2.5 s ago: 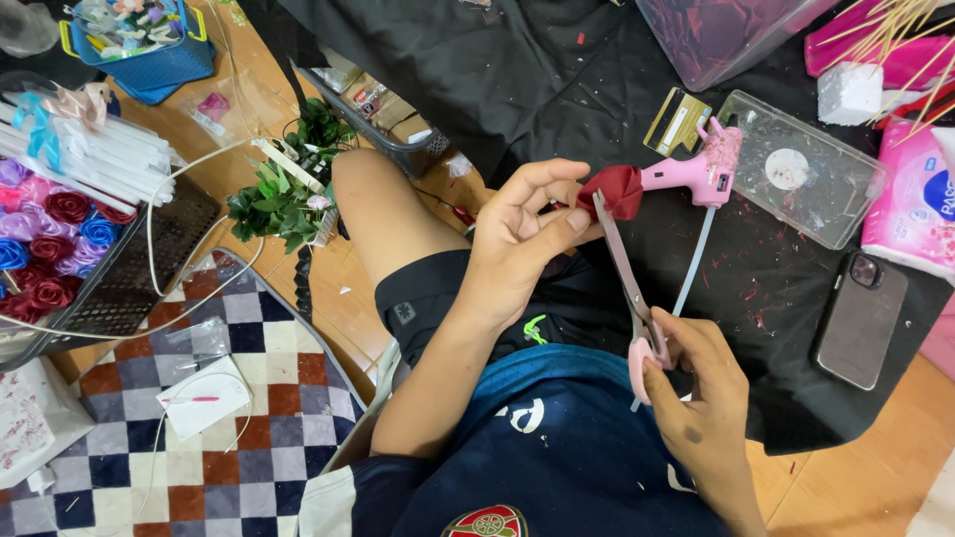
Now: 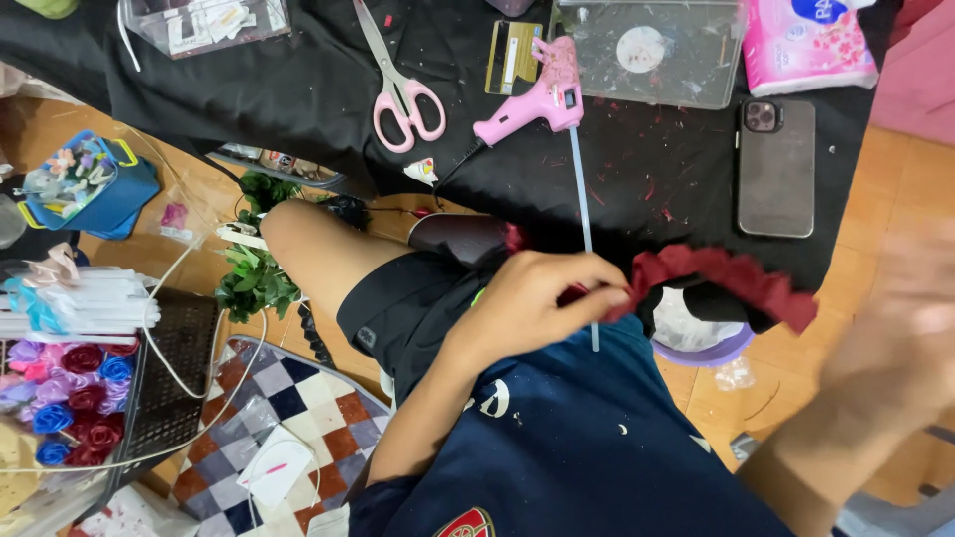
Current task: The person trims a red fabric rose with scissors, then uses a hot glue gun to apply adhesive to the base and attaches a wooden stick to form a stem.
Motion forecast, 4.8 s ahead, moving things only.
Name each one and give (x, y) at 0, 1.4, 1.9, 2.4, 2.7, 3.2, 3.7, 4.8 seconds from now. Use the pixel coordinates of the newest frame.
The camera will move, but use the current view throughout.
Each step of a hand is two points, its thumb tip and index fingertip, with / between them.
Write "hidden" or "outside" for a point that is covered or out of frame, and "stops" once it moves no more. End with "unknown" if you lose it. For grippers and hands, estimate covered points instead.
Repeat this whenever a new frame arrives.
red fabric rose ribbon: (713, 272) (596, 279) (634, 281) (634, 264) (672, 230) (687, 259) (661, 242) (659, 219)
pink hot glue gun: (546, 95) (546, 95) (546, 95) (558, 90) (593, 109) (593, 162) (549, 157) (464, 178)
left hand: (618, 291)/(621, 288) (577, 281)/(578, 235) (577, 247)/(592, 243) (522, 124)/(508, 90) (552, 158)/(524, 114) (543, 210)/(513, 172) (500, 199)/(464, 161) (498, 193)/(522, 179)
right hand: (880, 255)/(860, 255) (826, 303)/(811, 309) (665, 265)/(659, 262) (596, 254)/(604, 243) (613, 211)/(630, 191) (615, 238)/(619, 229) (609, 235)/(621, 191) (637, 177)/(653, 150)

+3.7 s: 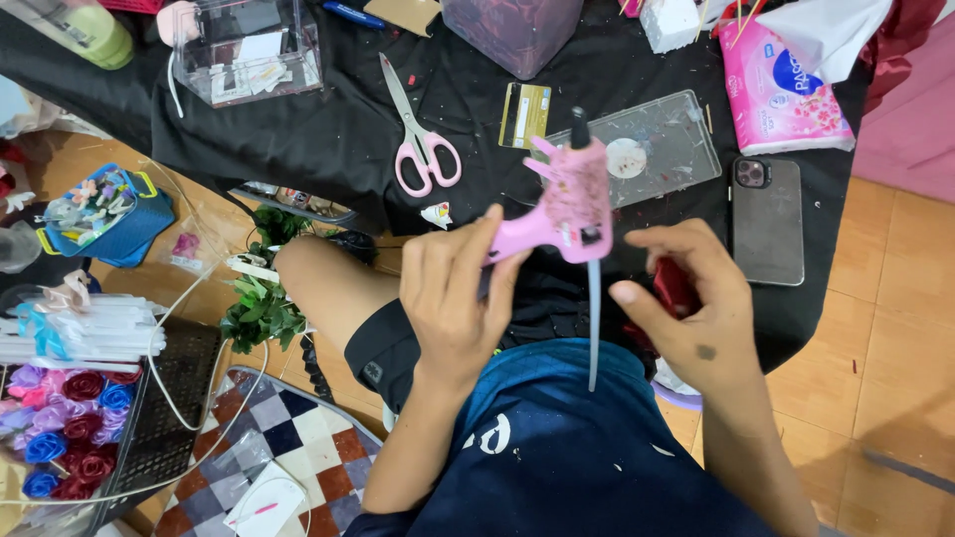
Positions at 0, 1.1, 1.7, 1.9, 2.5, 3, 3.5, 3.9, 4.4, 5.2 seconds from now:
red fabric rose ribbon: (670, 289) (667, 267) (654, 282) (656, 281) (665, 282) (684, 268) (662, 265) (670, 248) (677, 254) (672, 231)
pink hot glue gun: (567, 209) (489, 225) (573, 289) (573, 288) (566, 287) (556, 201) (581, 161) (581, 161) (581, 161) (528, 99)
left hand: (522, 245)/(492, 211) (519, 240)/(541, 227) (583, 302)/(565, 281) (583, 302)/(562, 283) (577, 300)/(556, 286) (537, 226)/(538, 183) (533, 134)/(508, 133) outside outside (539, 136)/(552, 87)
right hand: (621, 281)/(632, 241) (646, 229)/(660, 205) (627, 251)/(638, 224) (635, 245)/(638, 224) (651, 236)/(659, 220) (711, 217)/(711, 194) (677, 209)/(671, 189) (675, 216)/(668, 199) (686, 220)/(681, 214) (668, 197)/(679, 187)

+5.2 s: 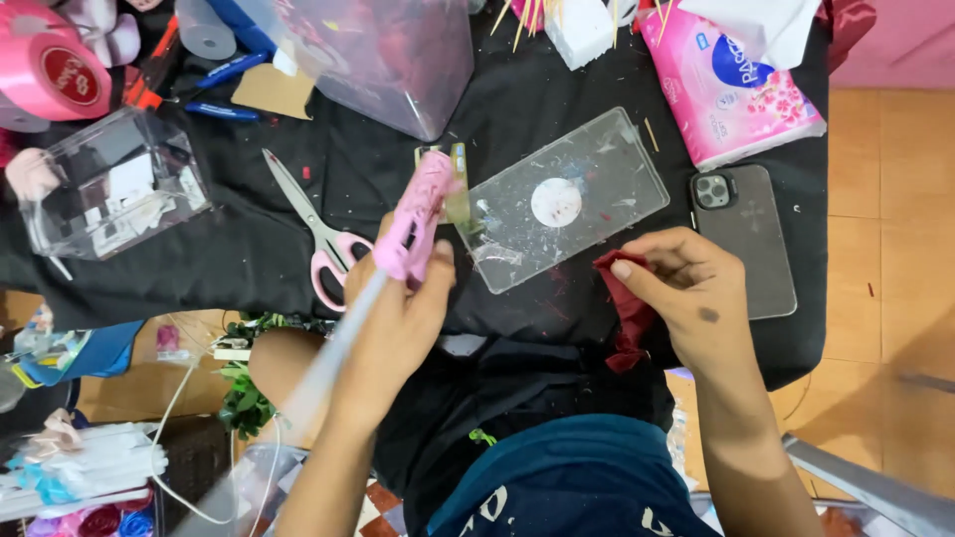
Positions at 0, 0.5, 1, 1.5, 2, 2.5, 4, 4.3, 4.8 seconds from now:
pink hot glue gun: (416, 216) (555, 342) (557, 335) (576, 351) (553, 350) (553, 340) (574, 350) (528, 333) (505, 234)
left hand: (442, 254)/(442, 190) (574, 353)/(542, 343) (576, 347)/(543, 346) (595, 361)/(554, 366) (568, 351)/(547, 335) (545, 333)/(546, 365) (570, 358)/(566, 341) (526, 345)/(509, 312) (479, 273)/(477, 238)
right hand: (614, 264)/(622, 251) (615, 269)/(617, 257) (617, 270)/(620, 260) (618, 269)/(622, 260) (617, 274)/(615, 266) (619, 273)/(619, 260) (619, 268)/(618, 255) (629, 268)/(627, 254) (667, 237)/(657, 229)

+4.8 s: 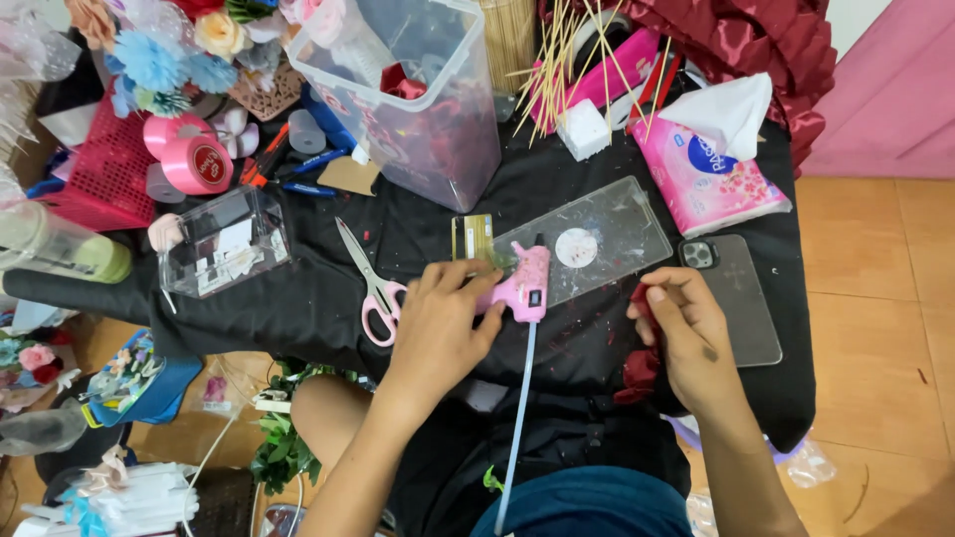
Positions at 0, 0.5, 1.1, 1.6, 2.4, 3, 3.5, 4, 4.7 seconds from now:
red fabric rose ribbon: (640, 351) (639, 349) (636, 361) (635, 354) (620, 356) (586, 372) (527, 406) (502, 410) (505, 384)
wooden stick: hidden hidden hidden hidden (529, 250) (544, 399) (492, 400) (467, 408) (437, 414)
left hand: (498, 311)/(497, 283) (534, 35)/(516, 83) outside outside (545, 169)/(539, 147) (531, 412)/(535, 393) (485, 417)/(485, 404) (455, 430)/(477, 369) (439, 414)/(431, 378)
right hand: (656, 289)/(647, 282) (655, 310)/(634, 306) (634, 324)/(637, 301) (634, 317)/(636, 299) (628, 317)/(629, 312) (595, 339)/(604, 343) (533, 376)/(543, 376) (508, 384)/(512, 378) (519, 403)/(502, 381)

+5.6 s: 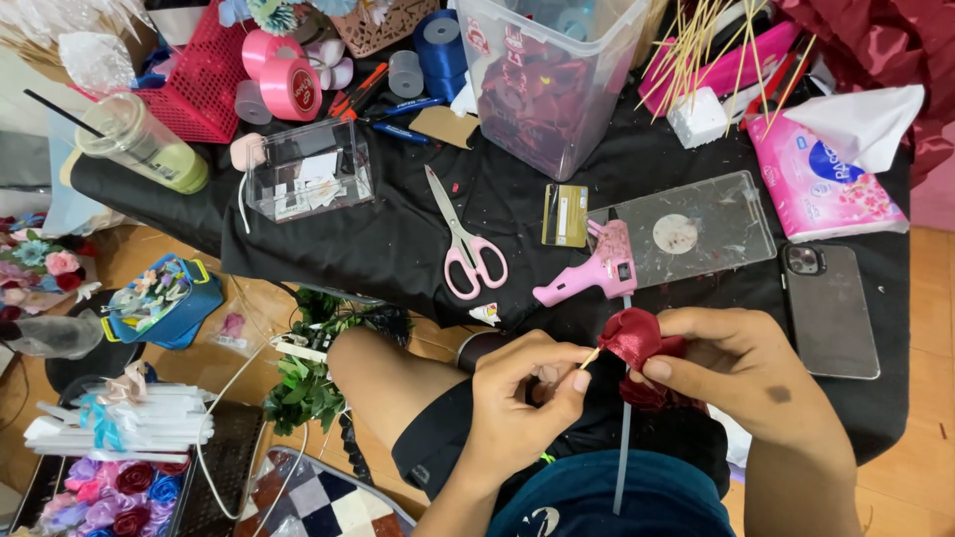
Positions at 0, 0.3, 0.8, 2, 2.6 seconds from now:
red fabric rose ribbon: (636, 346) (644, 350) (660, 359) (675, 365) (917, 442)
wooden stick: (588, 361) (595, 362) (609, 371) hidden (943, 405)
left hand: (587, 368)/(594, 354) (599, 372)/(600, 356) (620, 378)/(613, 366) (610, 382)/(644, 348) (798, 373)/(808, 358)
right hand: (648, 367)/(628, 346) (647, 367)/(631, 355) (646, 364)/(628, 347) (645, 375)/(654, 380) (778, 476)/(776, 418)

